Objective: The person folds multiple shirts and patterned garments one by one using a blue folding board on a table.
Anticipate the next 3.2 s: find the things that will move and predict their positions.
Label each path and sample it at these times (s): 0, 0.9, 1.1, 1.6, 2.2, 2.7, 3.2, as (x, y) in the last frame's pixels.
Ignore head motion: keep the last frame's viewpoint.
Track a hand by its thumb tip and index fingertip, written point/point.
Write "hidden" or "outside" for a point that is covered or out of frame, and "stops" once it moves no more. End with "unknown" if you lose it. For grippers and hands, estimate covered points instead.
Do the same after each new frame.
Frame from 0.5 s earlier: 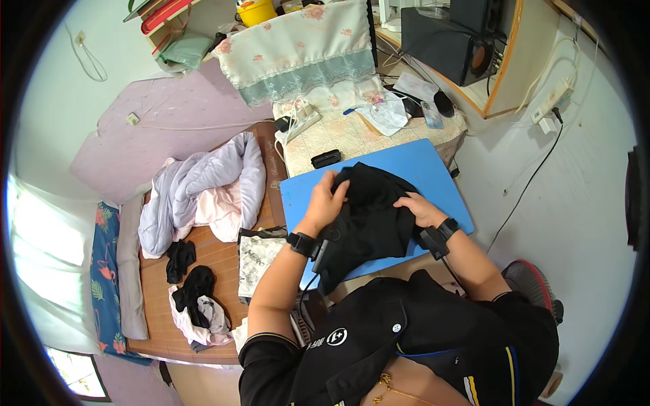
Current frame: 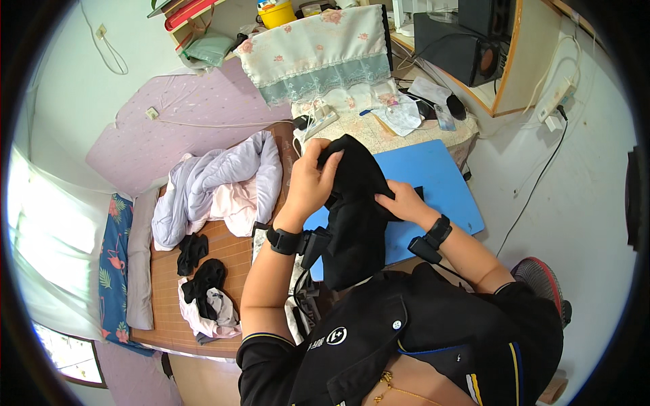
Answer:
black trousers: (355, 211) (373, 216) (370, 213) (360, 203) (352, 138) (352, 139) (269, 182)
left hand: (339, 156)/(332, 149) (374, 219)/(358, 184) (358, 203)/(349, 192) (333, 168)/(330, 167) (286, 120)/(280, 100) (266, 78)/(272, 86) (219, 135)/(225, 129)
right hand: (379, 197)/(382, 186) (401, 174)/(392, 173) (408, 168)/(398, 166) (392, 186)/(382, 156) (362, 66)/(356, 52) (387, 63)/(376, 42) (289, 155)/(270, 108)

